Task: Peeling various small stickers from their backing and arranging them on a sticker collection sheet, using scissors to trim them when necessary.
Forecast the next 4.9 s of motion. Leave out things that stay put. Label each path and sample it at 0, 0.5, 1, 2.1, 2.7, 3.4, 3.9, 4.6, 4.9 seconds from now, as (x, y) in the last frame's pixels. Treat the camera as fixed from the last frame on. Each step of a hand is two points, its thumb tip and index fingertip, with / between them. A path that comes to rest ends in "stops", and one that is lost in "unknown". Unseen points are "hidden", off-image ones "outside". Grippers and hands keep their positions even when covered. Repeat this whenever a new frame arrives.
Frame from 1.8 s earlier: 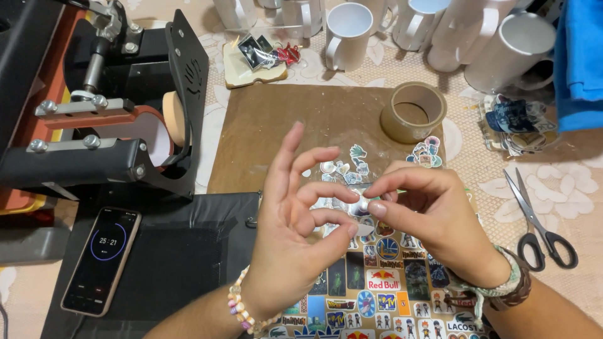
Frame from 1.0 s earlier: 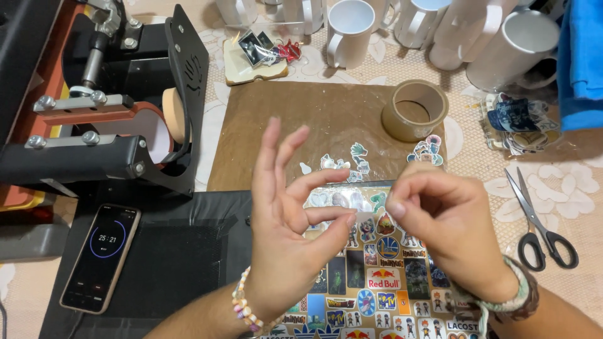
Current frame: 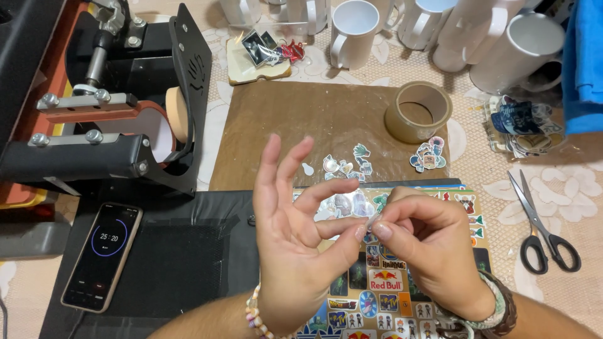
small white-backed sticker: (372, 221) (369, 225) (362, 210) hidden hidden hidden hidden hidden hidden
small teardrop-shaped sticker: (307, 169) (307, 169) (307, 169) (307, 169) (307, 169) (307, 169) (307, 169) (339, 179) (355, 184)
left hand: (363, 230)/(275, 140) (361, 231)/(270, 143) (351, 217)/(288, 136) (369, 220)/(315, 136) (366, 225)/(307, 176) (343, 176)/(291, 106) (297, 176)/(306, 125) (309, 171)/(327, 127) (348, 189)/(324, 140)
right hand: (375, 225)/(378, 229) (370, 225)/(385, 231) (387, 209)/(372, 214) (390, 196)/(397, 197) (378, 233)/(385, 222) (402, 195)/(414, 198) (399, 190)/(403, 193) (386, 185)/(391, 184) (366, 205)/(366, 206)

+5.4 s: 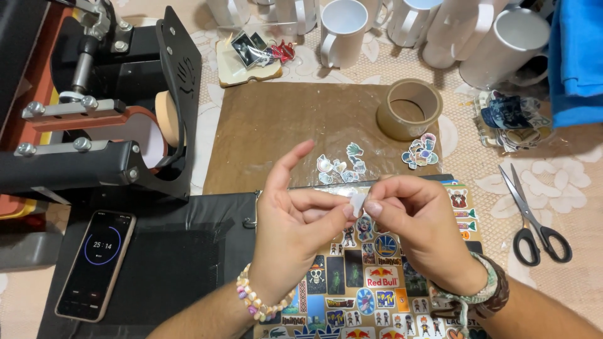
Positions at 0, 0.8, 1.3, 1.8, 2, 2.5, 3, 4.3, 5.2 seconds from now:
small teardrop-shaped sticker: (357, 202) (367, 233) (370, 231) (370, 227) (357, 207) (355, 207) (355, 210) (354, 201) (416, 156)
left hand: (354, 212)/(314, 147) (357, 239)/(333, 150) (358, 238)/(331, 148) (358, 235)/(328, 147) (348, 218)/(294, 139) (347, 219)/(272, 140) (349, 226)/(271, 144) (346, 213)/(276, 137) (359, 216)/(361, 212)
right hand: (365, 205)/(368, 209) (383, 198)/(375, 192) (378, 210)/(385, 214) (379, 211)/(385, 214) (383, 209)/(388, 214) (362, 216)/(367, 220) (361, 212)/(365, 214) (381, 186)/(366, 191) (416, 154)/(418, 153)

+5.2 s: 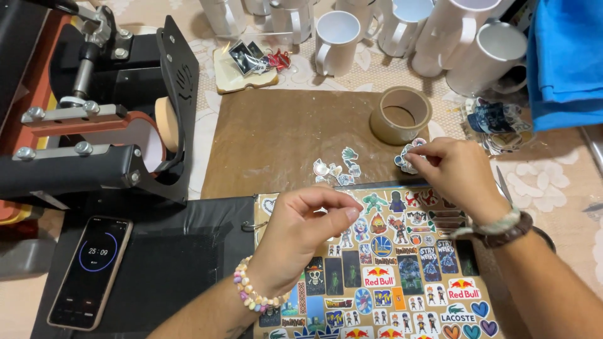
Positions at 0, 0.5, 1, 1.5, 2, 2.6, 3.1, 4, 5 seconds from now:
small oblong sticker: hidden hidden hidden hidden hidden hidden (339, 193) (348, 188) (352, 193)
left hand: (357, 213)/(360, 210) (348, 209)/(366, 199) (350, 216)/(364, 199) (319, 203)/(319, 197) (312, 224)/(305, 213) (311, 203)/(310, 190) (339, 210)/(338, 178) (341, 194)/(332, 163) (344, 200)/(330, 165)
right hand: (409, 156)/(411, 155) (389, 207)/(384, 187) (380, 216)/(380, 201) (396, 214)/(398, 206) (349, 234)/(344, 237) (339, 211)/(336, 205) (340, 198)/(347, 167) (354, 195)/(356, 198) (357, 195)/(362, 200)

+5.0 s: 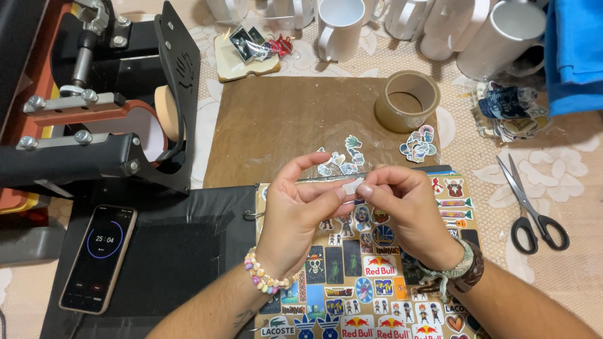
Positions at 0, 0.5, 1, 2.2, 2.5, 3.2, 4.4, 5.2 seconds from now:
small oblong sticker: (352, 186) (350, 189) (349, 180) (426, 151) hidden hidden hidden hidden
strip of clear tape: hidden hidden hidden hidden hidden hidden (400, 189) (398, 173)
left hand: (344, 194)/(330, 158) (343, 196)/(328, 159) (340, 187)/(320, 148) (275, 192)/(280, 183) (175, 219)/(175, 211) (167, 201)/(158, 193) (392, 220)/(381, 149) (360, 150)/(316, 88)
right hand: (358, 188)/(363, 193) (352, 190)/(363, 178) (360, 179)/(358, 181) (430, 152)/(433, 153) (470, 156)/(473, 154) (516, 160)/(515, 155) (464, 186)/(411, 172) (429, 181)/(435, 194)

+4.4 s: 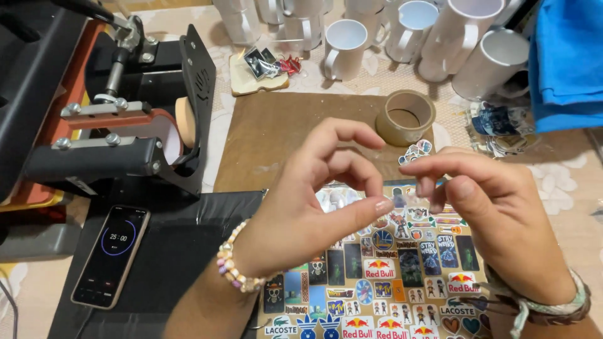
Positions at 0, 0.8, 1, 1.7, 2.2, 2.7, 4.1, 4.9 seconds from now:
black-handled scissors: hidden hidden hidden hidden (522, 224) (530, 214) (424, 257) (433, 227)
strip of clear tape: (396, 182) (394, 170) (401, 177) (403, 173) (389, 173) (378, 170) (408, 189) (377, 174)
left hand: (388, 204)/(379, 145) (362, 148)/(325, 97) (372, 170)/(369, 119) (394, 176)/(387, 174) (385, 174)/(379, 171) (373, 169)/(368, 164) (397, 191)/(405, 183) (376, 177)/(348, 91)
right hand: (450, 179)/(406, 171) (422, 179)/(427, 190) (421, 188)/(426, 189) (425, 183)/(418, 173) (530, 257)/(529, 234) (531, 239)/(540, 225) (382, 274)/(407, 268) (449, 229)/(447, 216)

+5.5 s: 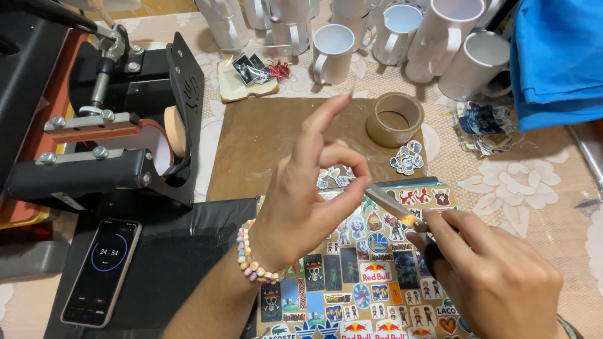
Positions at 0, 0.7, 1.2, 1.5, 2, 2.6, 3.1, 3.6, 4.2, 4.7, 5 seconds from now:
black-handled scissors: (418, 225) (494, 214) stops
green figure sticker: hidden hidden (348, 154) (349, 156) (380, 182) (361, 178) (338, 169) (347, 184) (356, 171) (366, 161) (364, 164)
strip of clear tape: (368, 181) (354, 173) (340, 166) (339, 165) (359, 172) (367, 159) (341, 146) (349, 165) hidden hidden hidden
left hand: (367, 174)/(342, 98) (352, 172)/(300, 77) (336, 163)/(281, 69) (336, 162)/(279, 68) (361, 187)/(317, 80) (354, 171)/(311, 78) (332, 165)/(305, 68) (341, 175)/(318, 76) (339, 163)/(307, 82) (356, 173)/(316, 93) (356, 168)/(312, 90)
right hand: (417, 226)/(430, 212) (485, 202)/(487, 204) (350, 154)/(341, 156) (353, 154)/(351, 154) (399, 206)/(393, 196) (373, 160)/(381, 141) (350, 150)/(346, 150) (358, 198)/(353, 164) (355, 190)/(370, 164) (363, 178)/(381, 159) (358, 181)/(377, 162)

